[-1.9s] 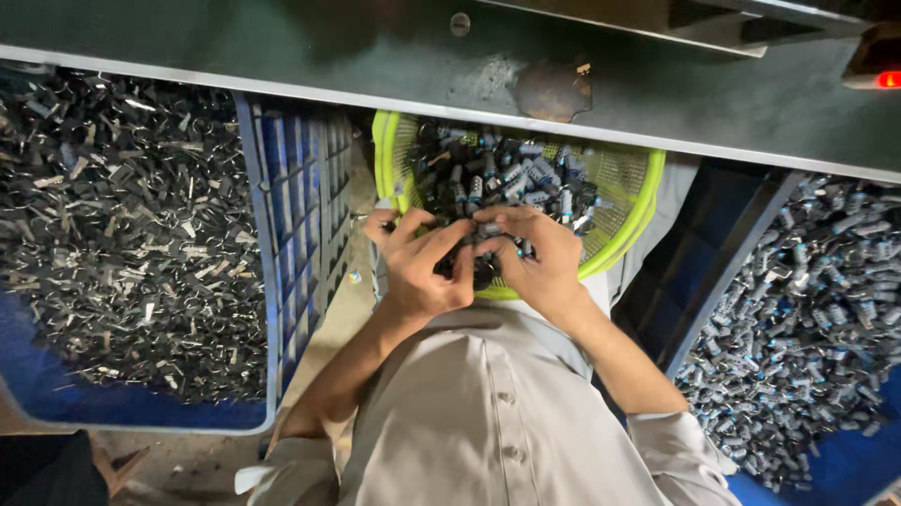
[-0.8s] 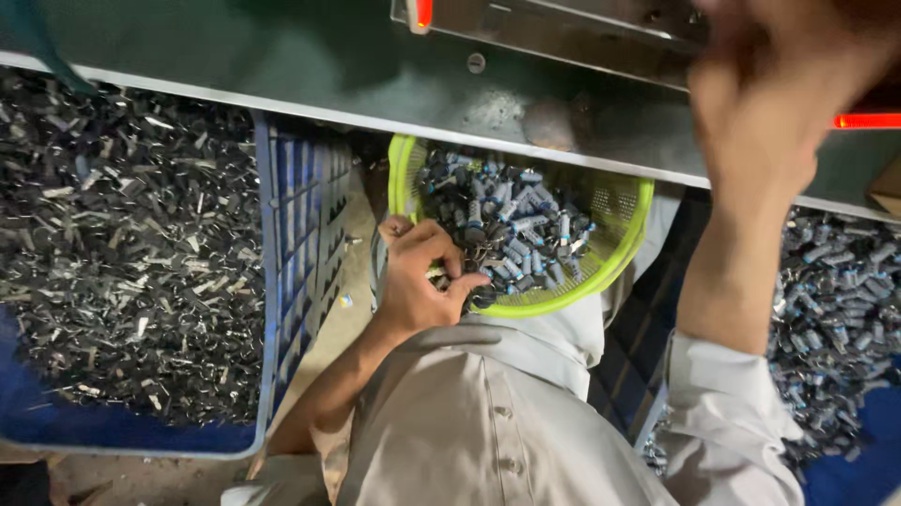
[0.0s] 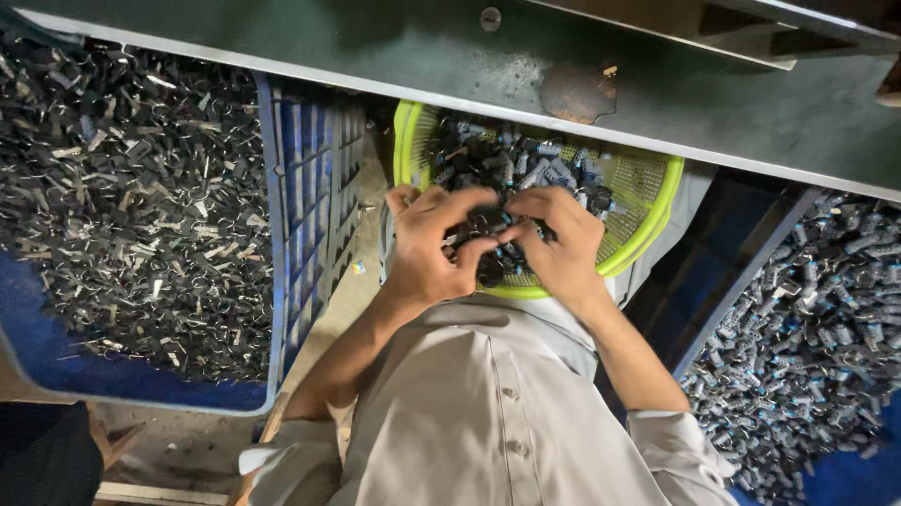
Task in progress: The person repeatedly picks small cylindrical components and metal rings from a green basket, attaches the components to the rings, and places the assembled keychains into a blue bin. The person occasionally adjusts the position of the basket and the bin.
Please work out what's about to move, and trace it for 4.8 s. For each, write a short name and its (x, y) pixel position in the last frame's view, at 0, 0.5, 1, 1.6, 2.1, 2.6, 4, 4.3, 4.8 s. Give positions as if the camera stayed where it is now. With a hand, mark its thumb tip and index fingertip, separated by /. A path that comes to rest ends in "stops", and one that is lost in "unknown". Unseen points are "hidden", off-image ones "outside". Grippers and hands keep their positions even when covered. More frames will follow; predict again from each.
bunch of black metal ring clips: (465, 239) (478, 250) (462, 241) (456, 260) (451, 274) (449, 262) (471, 273) (487, 256) (504, 228)
small grey cylinder with blue tip: hidden (502, 225) (508, 215) (507, 237) hidden hidden (653, 177) (558, 226) (581, 221)
left hand: (486, 239)/(479, 208) (480, 241)/(488, 214) (472, 241)/(489, 219) (476, 250)/(487, 240) (464, 272)/(456, 269) (444, 265)/(439, 263) (485, 280)/(482, 258) (529, 253)/(529, 225) (480, 209)/(505, 190)
right hand: (519, 222)/(518, 205) (515, 222)/(529, 226) (517, 212)/(530, 209) (499, 240)/(530, 230) (650, 53)/(664, 66) (635, 108)/(667, 61) (624, 179)/(663, 165) (556, 223)/(572, 207) (585, 225)/(606, 224)

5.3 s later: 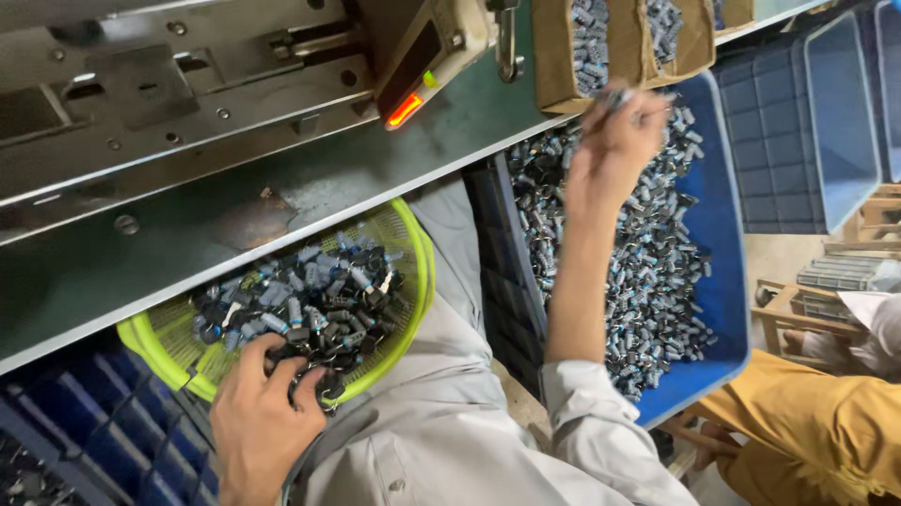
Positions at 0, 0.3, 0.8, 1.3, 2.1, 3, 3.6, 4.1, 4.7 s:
bunch of black metal ring clips: (307, 377) (288, 373) (300, 377) (325, 348) (307, 367) (284, 376) (288, 363) (283, 370) (270, 374)
small grey cylinder with blue tip: hidden hidden hidden hidden (368, 235) (284, 322) (315, 218) hidden hidden
left hand: (316, 372)/(302, 361) (296, 364)/(281, 366) (296, 374)/(285, 367) (320, 351)/(312, 324) (278, 339)/(278, 332) (283, 335)/(259, 318) (269, 331)/(271, 321) (252, 328)/(250, 325) (227, 345)/(225, 338)
right hand: (630, 92)/(638, 98) (512, 166)/(515, 181) (336, 358)/(320, 315) (365, 318)/(342, 310) (365, 255)/(375, 225) (311, 305)/(286, 309) (314, 204)/(341, 178) (309, 136)/(285, 135) (310, 335)/(292, 301)

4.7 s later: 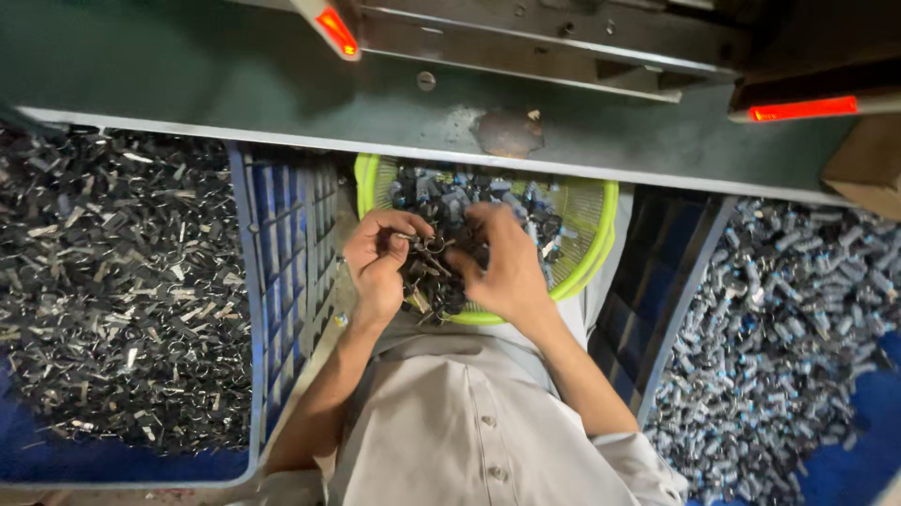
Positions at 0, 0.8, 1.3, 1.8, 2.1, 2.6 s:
small grey cylinder with blue tip: hidden (462, 232) (644, 78) hidden hidden hidden
small grey cylinder with blue tip: hidden hidden hidden hidden (445, 237) (468, 241)
left hand: (410, 226)/(412, 219) (446, 249)/(440, 236) (421, 214)/(418, 206) (415, 210)/(412, 206) (419, 228)/(418, 219) (447, 258)/(442, 243)
right hand: (463, 258)/(471, 222) (466, 233)/(484, 219) (613, 89)/(685, 58) (628, 76)/(618, 59) (451, 252)/(447, 225) (478, 239)/(481, 228)

